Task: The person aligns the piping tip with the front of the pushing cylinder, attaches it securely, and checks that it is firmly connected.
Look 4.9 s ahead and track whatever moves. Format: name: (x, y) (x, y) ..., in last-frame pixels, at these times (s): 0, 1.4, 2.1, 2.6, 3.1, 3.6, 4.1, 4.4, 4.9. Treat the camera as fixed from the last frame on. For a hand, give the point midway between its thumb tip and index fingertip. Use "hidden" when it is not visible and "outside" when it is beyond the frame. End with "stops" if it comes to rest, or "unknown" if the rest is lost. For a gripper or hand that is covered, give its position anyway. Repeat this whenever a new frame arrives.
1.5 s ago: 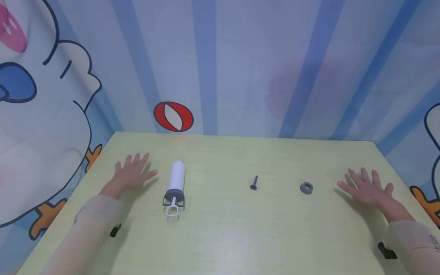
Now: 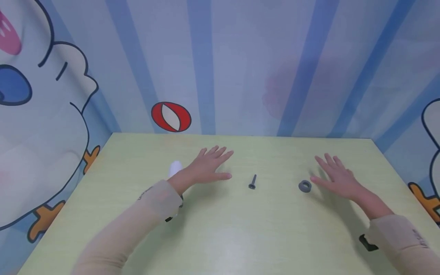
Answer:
thin gray piping tip: (253, 182) (254, 182) (255, 182) (256, 182) (257, 181) (261, 179) (264, 178) stops
gray coupler ring: (305, 186) (305, 186) (303, 186) (304, 185) (305, 184) (297, 178) (285, 177) (279, 177) (272, 179)
left hand: (231, 162) (250, 181) (251, 182) (251, 181) (251, 177) (253, 175) (255, 173) (256, 173) (259, 174)
right hand: (307, 164) (299, 173) (294, 179) (296, 183) (297, 178) (290, 174) (279, 174) (273, 174) (267, 176)

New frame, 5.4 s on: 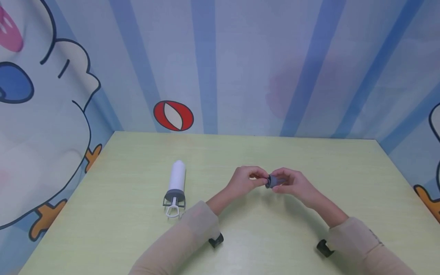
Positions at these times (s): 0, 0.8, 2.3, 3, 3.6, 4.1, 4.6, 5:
white piping syringe cylinder with plunger: (177, 182) (177, 182) (177, 182) (176, 183) (177, 184) (192, 184) (203, 191) (212, 196)
left hand: (265, 176) (263, 178) (210, 178) (185, 166) (184, 166) (201, 171) (212, 180) (221, 189)

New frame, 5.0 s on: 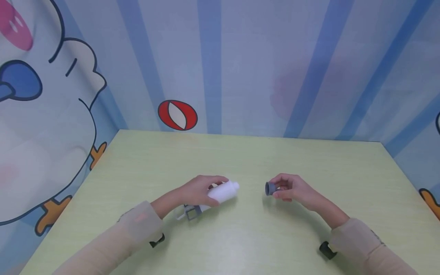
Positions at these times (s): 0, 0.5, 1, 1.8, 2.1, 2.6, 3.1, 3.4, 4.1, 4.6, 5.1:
white piping syringe cylinder with plunger: (217, 195) (228, 199) (231, 200) stops
thin gray piping tip: (278, 189) (272, 191) (267, 194) (266, 194) (265, 192) (266, 190) (267, 189) (267, 190) (267, 191) (267, 192) hidden
gray coupler ring: (270, 189) (263, 192) (258, 194) stops
left hand: (224, 188) (233, 193) (237, 194) (238, 194) stops
right hand: (266, 185) (260, 188) (254, 190) (252, 191) (253, 188) (253, 185) (253, 186) (254, 183) (254, 185) (254, 189) (254, 185)

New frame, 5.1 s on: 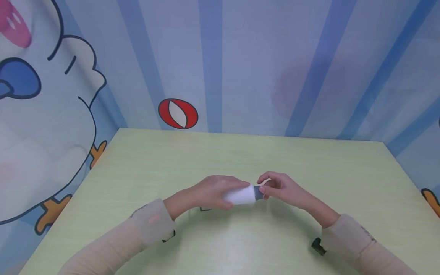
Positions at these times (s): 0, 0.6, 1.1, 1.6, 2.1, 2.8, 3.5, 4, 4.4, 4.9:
white piping syringe cylinder with plunger: (233, 197) (233, 197) (233, 197) (233, 197) (234, 197) (234, 199) (240, 184) (248, 179) (247, 178) (245, 176)
thin gray piping tip: hidden hidden (268, 192) (269, 192) (269, 192) (268, 195) (272, 183) (273, 180) (276, 181) (277, 180)
gray coupler ring: (258, 192) (257, 193) (258, 192) (258, 192) (259, 193) (258, 196) (263, 183) (266, 180) (269, 181) (270, 179)
left hand: (239, 190) (240, 191) (239, 191) (240, 191) (240, 191) (239, 194) (243, 181) (246, 175) (244, 173) (238, 171)
right hand: (255, 184) (254, 187) (254, 188) (254, 184) (255, 189) (255, 193) (260, 181) (263, 177) stops

